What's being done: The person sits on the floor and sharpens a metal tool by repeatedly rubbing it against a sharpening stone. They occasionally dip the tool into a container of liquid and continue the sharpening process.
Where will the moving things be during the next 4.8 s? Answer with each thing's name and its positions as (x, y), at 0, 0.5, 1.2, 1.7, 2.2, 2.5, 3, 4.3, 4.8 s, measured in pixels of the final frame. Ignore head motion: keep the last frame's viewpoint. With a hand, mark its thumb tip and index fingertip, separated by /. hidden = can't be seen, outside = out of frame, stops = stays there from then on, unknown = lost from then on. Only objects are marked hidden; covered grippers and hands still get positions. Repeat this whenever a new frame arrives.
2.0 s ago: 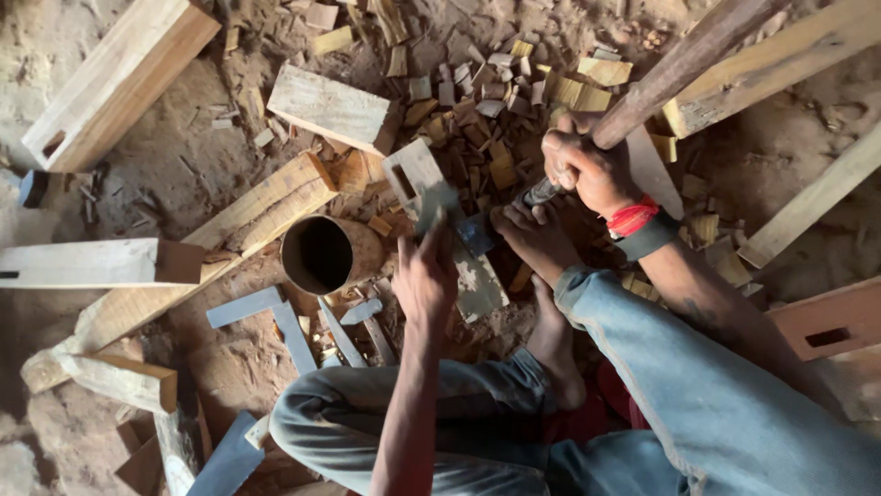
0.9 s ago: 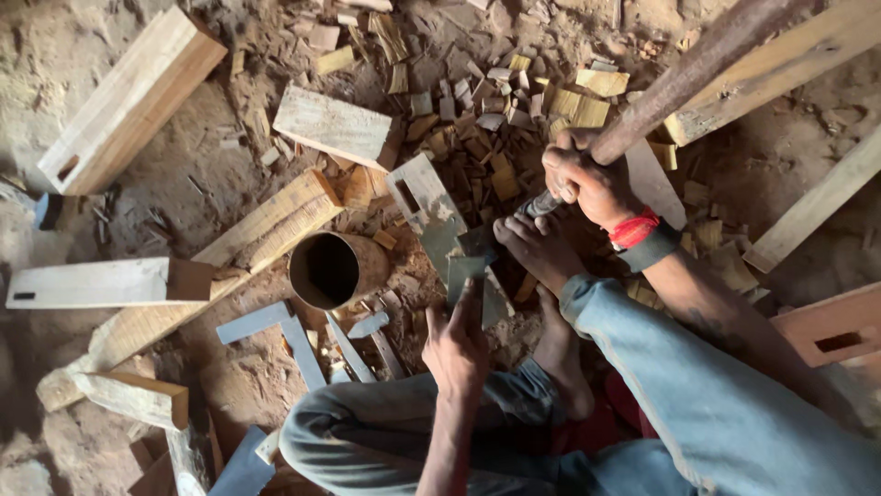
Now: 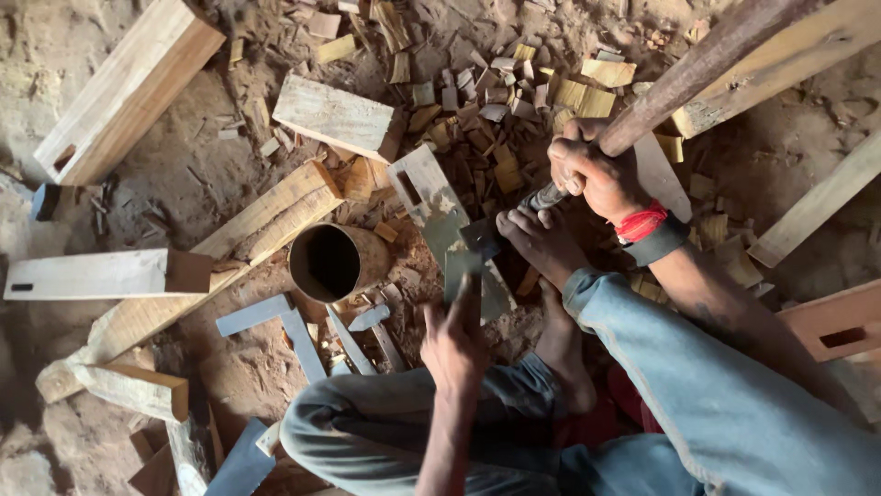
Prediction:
gray-green rectangular sharpening stone: (463, 280) (425, 252) (439, 262) (461, 283) (452, 263) (461, 282) (465, 283) (461, 270) (453, 247)
left hand: (464, 285)/(462, 260) (430, 275)/(424, 254) (446, 279)/(437, 257) (458, 294)/(457, 269) (456, 273)/(455, 254) (457, 283)/(457, 261) (464, 287)/(460, 266) (461, 281)/(459, 258) (456, 264)/(452, 245)

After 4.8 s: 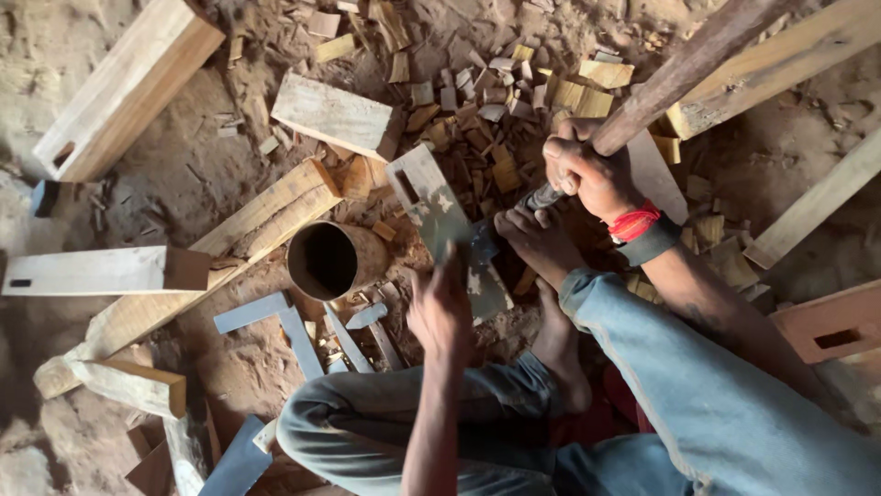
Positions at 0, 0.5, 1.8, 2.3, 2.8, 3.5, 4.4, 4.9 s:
gray-green rectangular sharpening stone: (450, 247) (440, 233) (437, 257) (472, 247) (496, 235) (471, 285) (464, 250) (455, 243)
metal adze with long wooden handle: (619, 127) (617, 130) (599, 98) (616, 139) (638, 120) (676, 87) (661, 104) (653, 123)
left hand: (453, 263)/(449, 244) (451, 248)/(452, 233) (436, 259)/(442, 248) (461, 272)/(466, 253) (486, 249)/(485, 227) (426, 295)/(457, 255) (467, 266)/(462, 239) (463, 259)/(463, 230)
right hand: (551, 145)/(578, 162) (549, 146)/(577, 162) (533, 106)/(546, 141) (561, 142)/(543, 137) unknown

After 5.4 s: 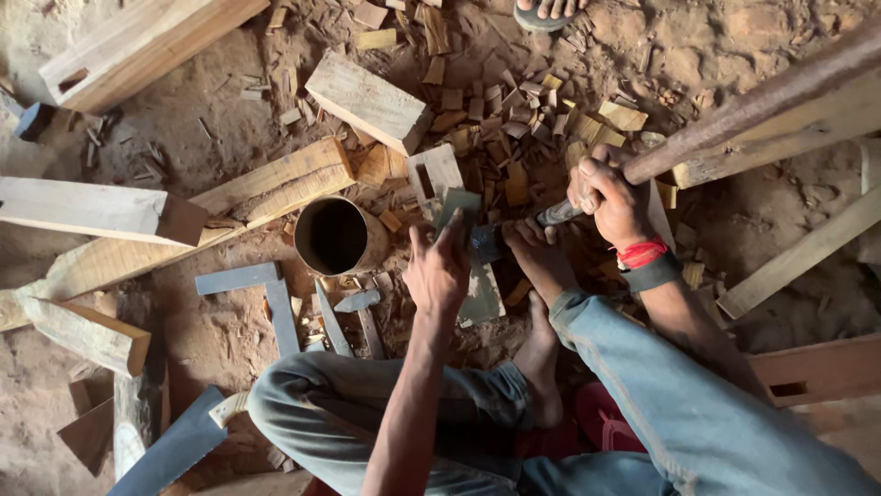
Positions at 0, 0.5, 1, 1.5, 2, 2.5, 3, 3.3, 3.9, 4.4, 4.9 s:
gray-green rectangular sharpening stone: (456, 220) (450, 235) (465, 279) (466, 277) (449, 249) (450, 232) (452, 215) (455, 265) (446, 220) (446, 241) (449, 259)
metal adze with long wooden handle: (651, 163) (645, 164) (648, 167) (642, 168) (636, 169) (635, 171) (633, 166) (636, 172) (629, 165) (625, 166) (621, 168)
left hand: (455, 248)/(460, 227) (459, 249)/(461, 227) (453, 277)/(461, 249) (466, 278)/(464, 257) (461, 263)/(458, 243) (458, 251)/(458, 230) (455, 240)/(456, 218) (451, 270)/(453, 249) (442, 248)/(448, 227) (444, 258)/(448, 235) (447, 279)/(448, 255)
right hand: (585, 165)/(601, 187) (582, 165)/(599, 190) (585, 168)/(603, 189) (577, 171)/(593, 190) (572, 175)/(590, 196) (569, 171)/(588, 193) (570, 171)/(585, 193) (571, 174)/(590, 196) (565, 171)/(583, 192) (559, 173)/(578, 190) (556, 173)/(576, 190)

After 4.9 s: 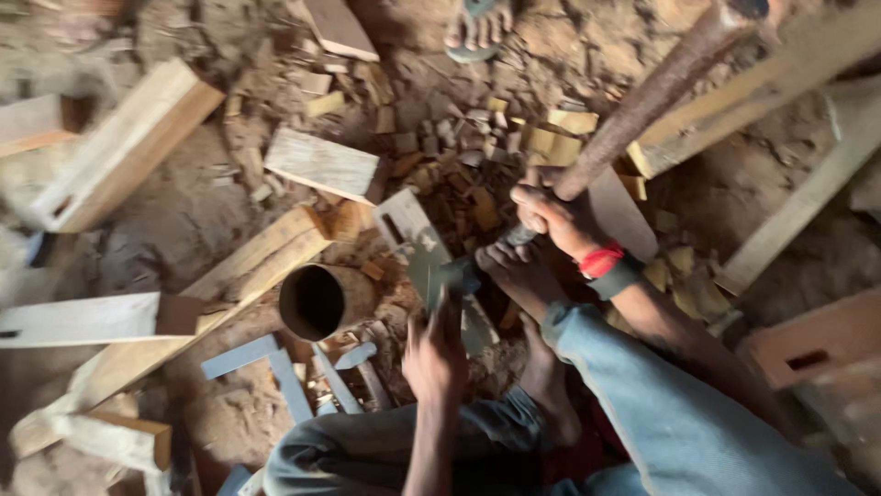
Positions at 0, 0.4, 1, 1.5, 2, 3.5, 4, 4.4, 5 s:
gray-green rectangular sharpening stone: (442, 292) (432, 282) (447, 313) (437, 280) (430, 254) (454, 316) (447, 307) (452, 319) (428, 262)
metal adze with long wooden handle: (580, 174) (584, 170) (584, 174) (605, 163) (600, 163) (590, 172) stops
left hand: (443, 312)/(440, 289) (442, 300)/(441, 275) (445, 308)/(447, 284) (453, 300)/(452, 282) (437, 284)/(438, 259) (447, 314)/(451, 294) (442, 307)/(447, 287) (447, 315)/(447, 295) (436, 285)/(435, 273)
right hand: (518, 192)/(542, 203) (521, 189)/(544, 203) (525, 190)/(547, 204) (553, 177)/(571, 196) (541, 179)/(562, 202) (530, 185)/(552, 201) stops

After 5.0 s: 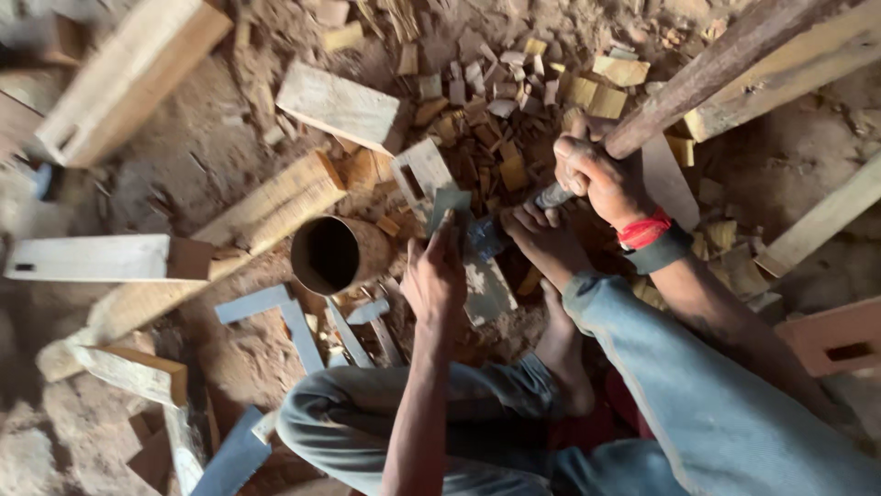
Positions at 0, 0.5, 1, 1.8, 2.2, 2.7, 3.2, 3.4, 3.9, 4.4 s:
gray-green rectangular sharpening stone: (446, 219) (423, 196) (438, 238) (456, 255) stops
metal adze with long wooden handle: (635, 131) (631, 131) (712, 104) (723, 103) (722, 106) (721, 104) (761, 88) (761, 86) (747, 91) (748, 82)
left hand: (452, 244)/(452, 232) (430, 218)/(425, 208) (469, 259)/(417, 228) (488, 231)/(491, 213) (493, 249)/(498, 232) (492, 257)/(494, 234) (530, 216)/(518, 184) (523, 209)/(523, 186) (516, 195)/(520, 184) (517, 180)/(526, 177)
right hand: (563, 148)/(587, 162) (561, 146)/(583, 163) (645, 112)/(651, 143) (664, 104)/(663, 136) (661, 106)/(661, 137) (660, 103)/(660, 136) (727, 69)/(711, 108) (728, 73)/(711, 110) (712, 78)/(699, 112) (714, 69)/(701, 103)

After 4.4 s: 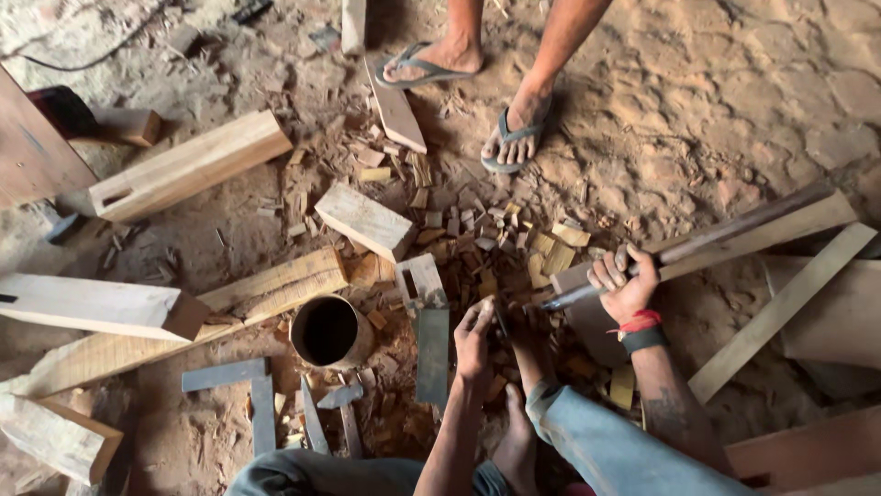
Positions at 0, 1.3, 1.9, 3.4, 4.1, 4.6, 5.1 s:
gray-green rectangular sharpening stone: (432, 355) (437, 348) (445, 362) (436, 331) stops
metal adze with long wooden handle: (657, 260) (654, 262) (632, 235) (438, 259) (456, 351) (447, 332) (404, 296)
left hand: (488, 305)/(495, 304) (462, 370)/(417, 340) (423, 374)/(424, 356) (435, 370)/(415, 339) (424, 434)/(413, 398) (416, 413)/(409, 380) (398, 383)/(391, 348)
right hand: (634, 247)/(627, 269) (629, 250)/(624, 273) (597, 225)/(595, 258) (497, 288)/(478, 266) (391, 379)/(382, 365) (389, 361)/(382, 341) (372, 345)/(365, 317)

